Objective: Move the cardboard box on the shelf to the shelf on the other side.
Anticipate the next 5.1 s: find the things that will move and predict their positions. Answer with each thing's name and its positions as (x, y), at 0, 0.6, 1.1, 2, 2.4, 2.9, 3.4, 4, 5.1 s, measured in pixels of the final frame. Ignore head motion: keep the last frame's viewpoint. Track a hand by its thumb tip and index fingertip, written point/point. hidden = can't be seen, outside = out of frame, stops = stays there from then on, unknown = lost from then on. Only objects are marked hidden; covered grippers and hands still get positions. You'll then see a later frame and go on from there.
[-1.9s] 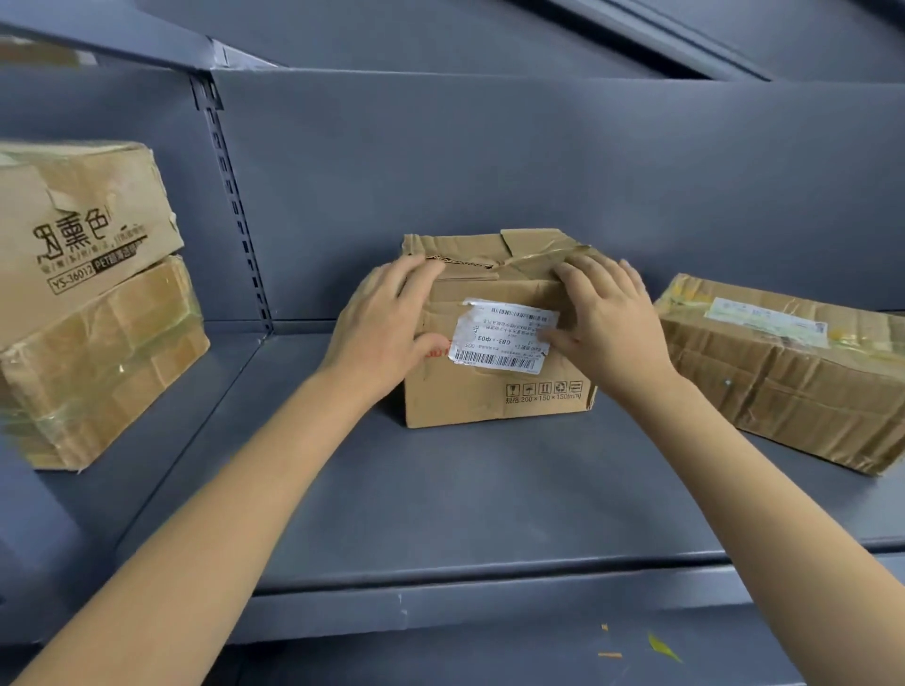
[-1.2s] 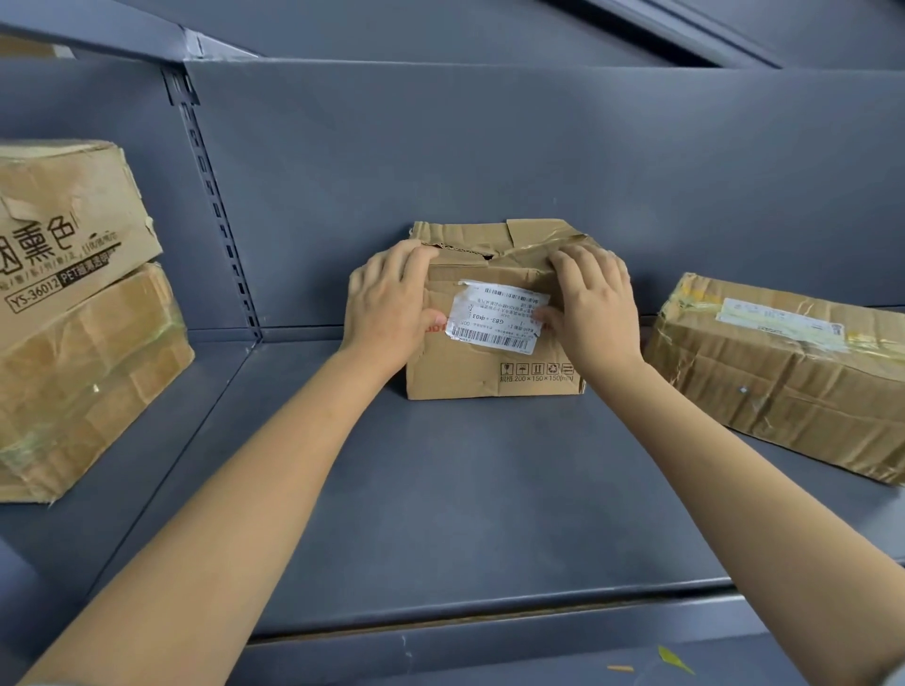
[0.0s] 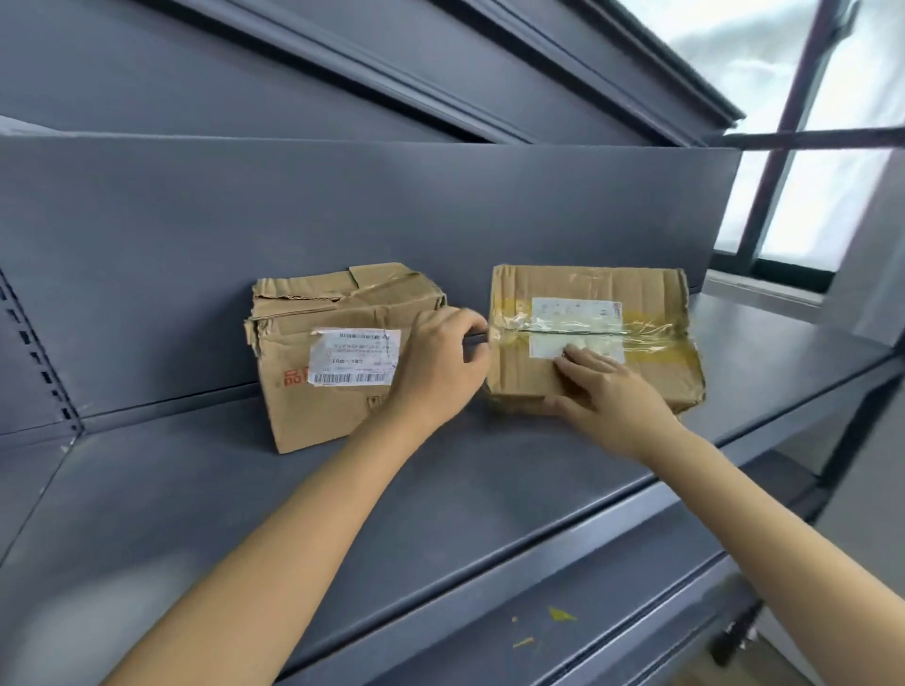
crumpled cardboard box with red print: (346, 356) (346, 356) (346, 356) (335, 352) (331, 359) (322, 359) (335, 368) stops
cardboard box with yellow tape: (594, 337) (626, 378) (589, 340) (494, 311) stops
left hand: (482, 338)/(484, 324) (542, 379)/(522, 377) (518, 348)/(492, 323) (453, 326)/(411, 281) (453, 325)/(411, 274) (399, 348)/(350, 293) (402, 336)/(362, 270) (237, 381)/(199, 312) unknown
right hand: (544, 393)/(551, 355) (678, 383)/(728, 361) (646, 347)/(666, 323) (547, 310)/(557, 291) (537, 312)/(548, 294) (533, 301)/(555, 268) (500, 300)/(532, 227) (361, 322)/(359, 259) unknown

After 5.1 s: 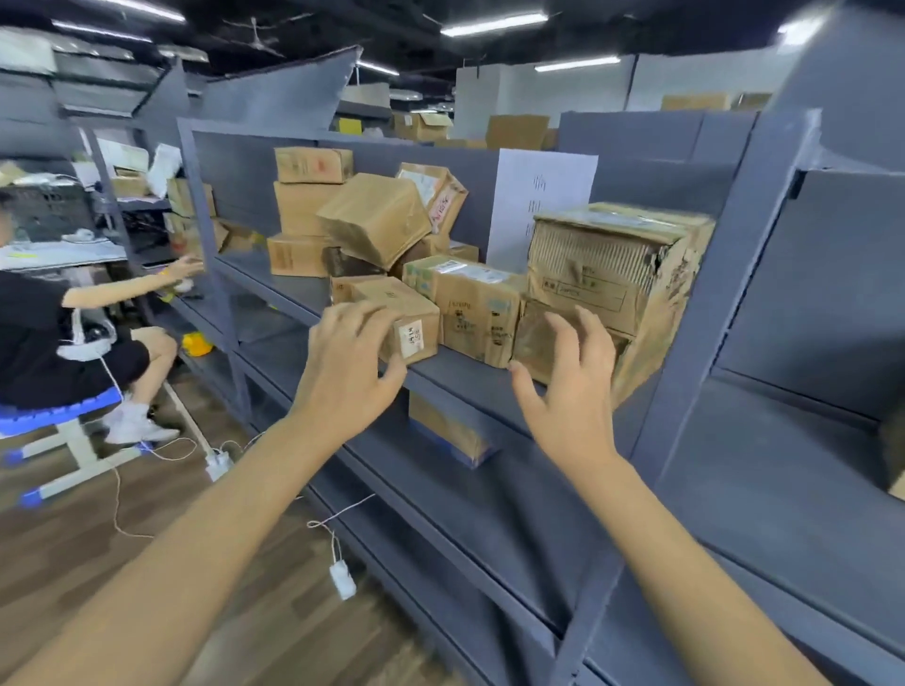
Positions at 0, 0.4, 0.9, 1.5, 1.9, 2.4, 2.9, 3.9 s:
cardboard box with diagonal label and handwriting: (619, 263) (619, 263) (630, 286) (552, 262) (520, 286) (455, 295) (460, 280) (469, 278)
taped cardboard box with label marked 69: (622, 354) (622, 354) (622, 354) (622, 354) (622, 354) (622, 354) (619, 352) (614, 334)
left hand: (399, 354)/(394, 324) (463, 253)/(463, 217) (566, 212)/(576, 230) (422, 237)/(430, 223) (366, 272)/(377, 248) (305, 282)/(336, 273) (324, 262)/(349, 248) (339, 268)/(362, 252)
right hand: (517, 359)/(546, 321) (583, 268)/(635, 238) (656, 227)/(659, 237) (503, 247)/(527, 249) (424, 303)/(462, 283) (444, 319)/(470, 309) (610, 314)/(582, 338) (590, 336)/(586, 345)

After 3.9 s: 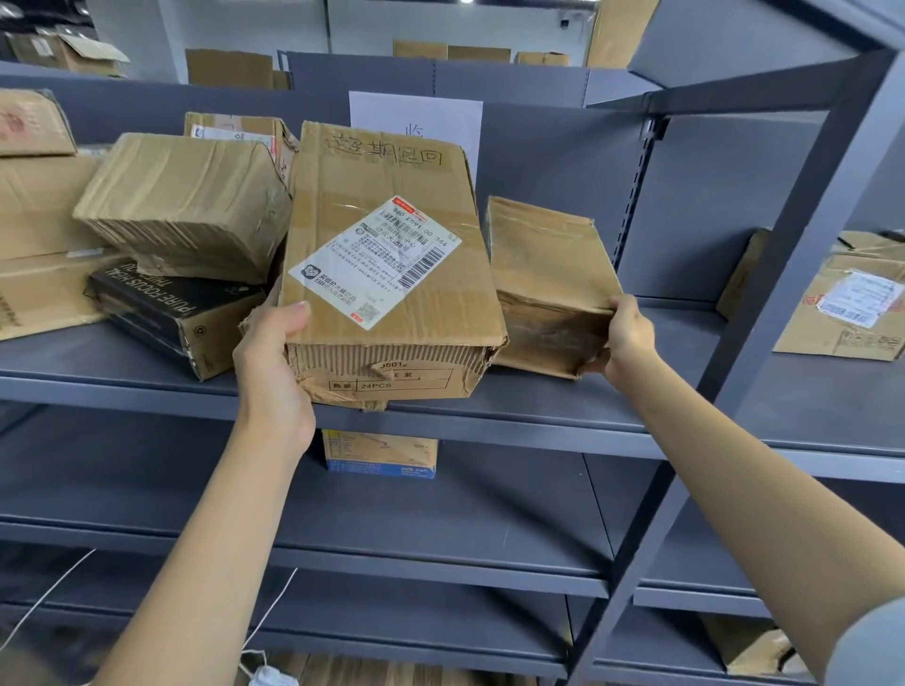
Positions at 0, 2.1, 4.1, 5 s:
cardboard box with diagonal label and handwriting: (392, 266) outside hidden outside
taped cardboard box with label marked 69: (552, 287) outside hidden outside
left hand: (303, 306)/(316, 268) outside unknown
right hand: (610, 299)/(599, 309) outside unknown

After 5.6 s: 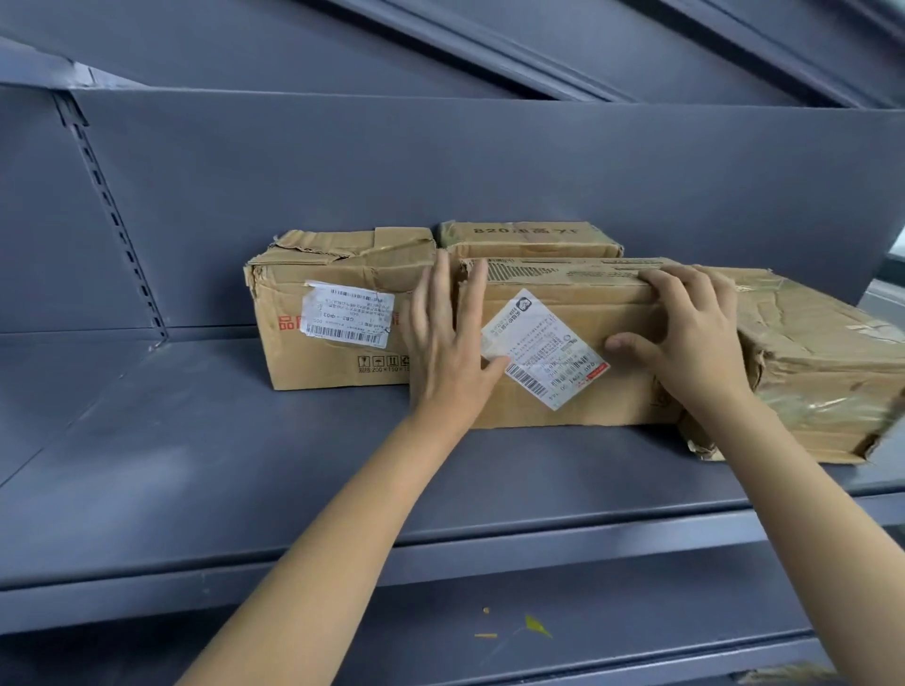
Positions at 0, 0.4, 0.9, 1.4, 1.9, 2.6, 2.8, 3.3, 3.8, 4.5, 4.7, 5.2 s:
cardboard box with diagonal label and handwriting: (568, 344) (557, 331) (539, 326) (552, 330) stops
taped cardboard box with label marked 69: (806, 365) (806, 365) (806, 365) (800, 381) (872, 409) (809, 511) (582, 509) (497, 505) (590, 519) (531, 82) (534, 105) (553, 143)
left hand: (505, 357)/(474, 257) (491, 363)/(485, 269) (464, 344)/(463, 265) (459, 336)/(466, 252) (577, 403)/(595, 354) (621, 418)/(605, 350) (492, 385)/(468, 378) (416, 437)/(389, 438) (454, 426)/(413, 448) (421, 46)/(397, 61) (442, 62)/(414, 65) (473, 117)/(448, 110)
right hand: (603, 338)/(644, 278) (587, 319)/(623, 265) (566, 311)/(605, 261) (693, 336)/(747, 299) outside/(897, 396) (806, 354)/(777, 340) (650, 311)/(645, 288) (616, 468)/(696, 338) (756, 354)/(699, 363) (628, 35)/outside (607, 60)/outside (594, 118)/(635, 80)

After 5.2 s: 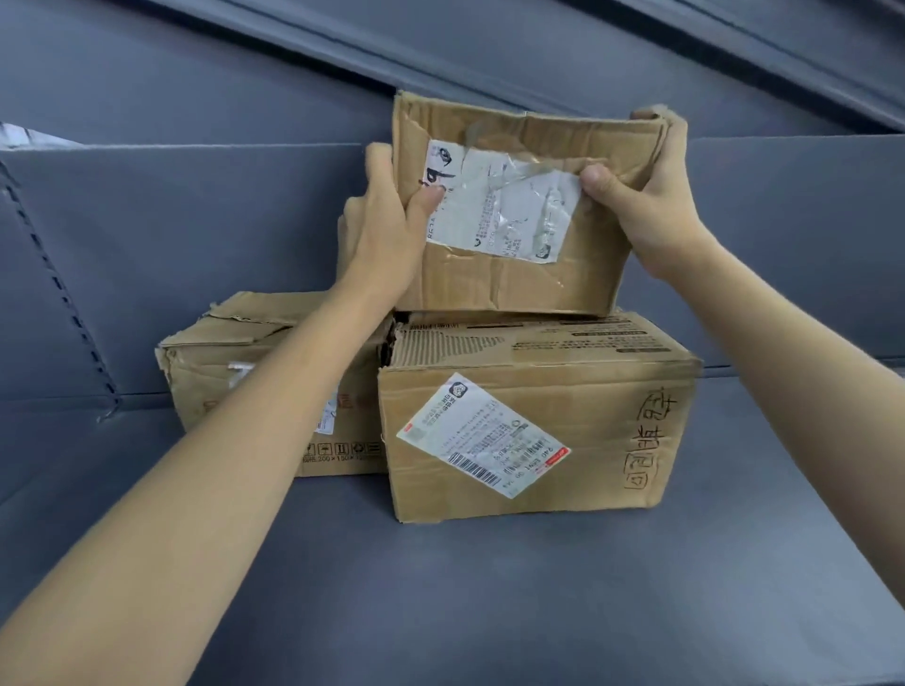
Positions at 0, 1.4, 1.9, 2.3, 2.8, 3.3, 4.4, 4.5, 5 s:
left hand: (426, 176)/(399, 167) (453, 255)/(415, 146) (380, 275)/(345, 172) (44, 467)/outside outside unknown
right hand: (575, 172)/(625, 124) (577, 226)/(639, 99) (487, 262)/(529, 140) (193, 392)/(205, 256) outside unknown

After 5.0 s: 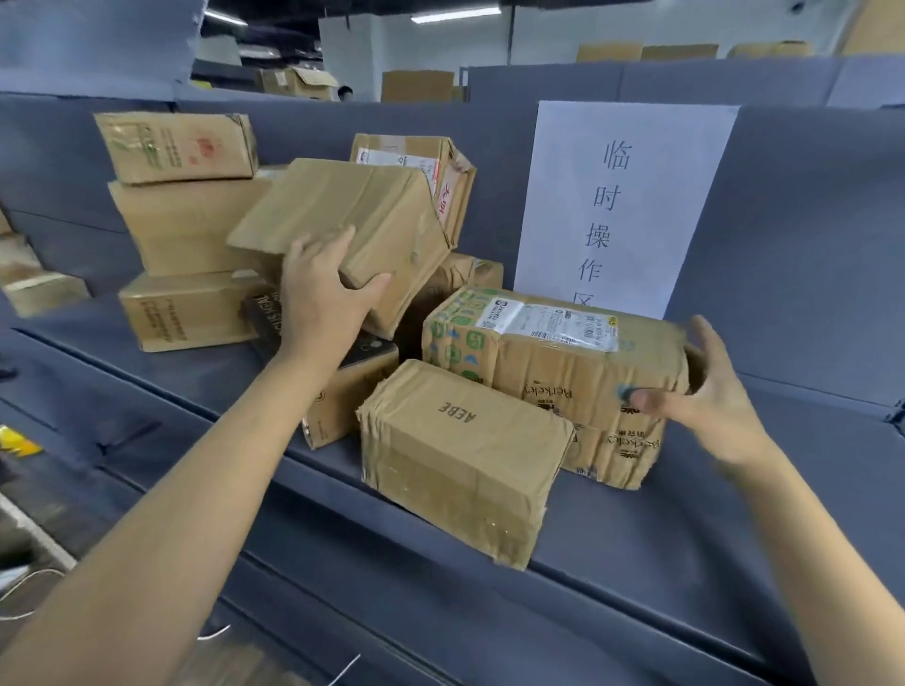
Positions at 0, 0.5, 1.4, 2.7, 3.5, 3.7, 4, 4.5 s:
plain cardboard box with barcode label: (346, 238) (385, 143) outside hidden hidden outside outside outside
long cardboard box with green and black print: (554, 375) (660, 317) hidden hidden hidden hidden hidden hidden
left hand: (384, 270)/(339, 220) (372, 195)/(320, 116) unknown
right hand: (629, 411)/(676, 311) (698, 380)/(817, 325) unknown

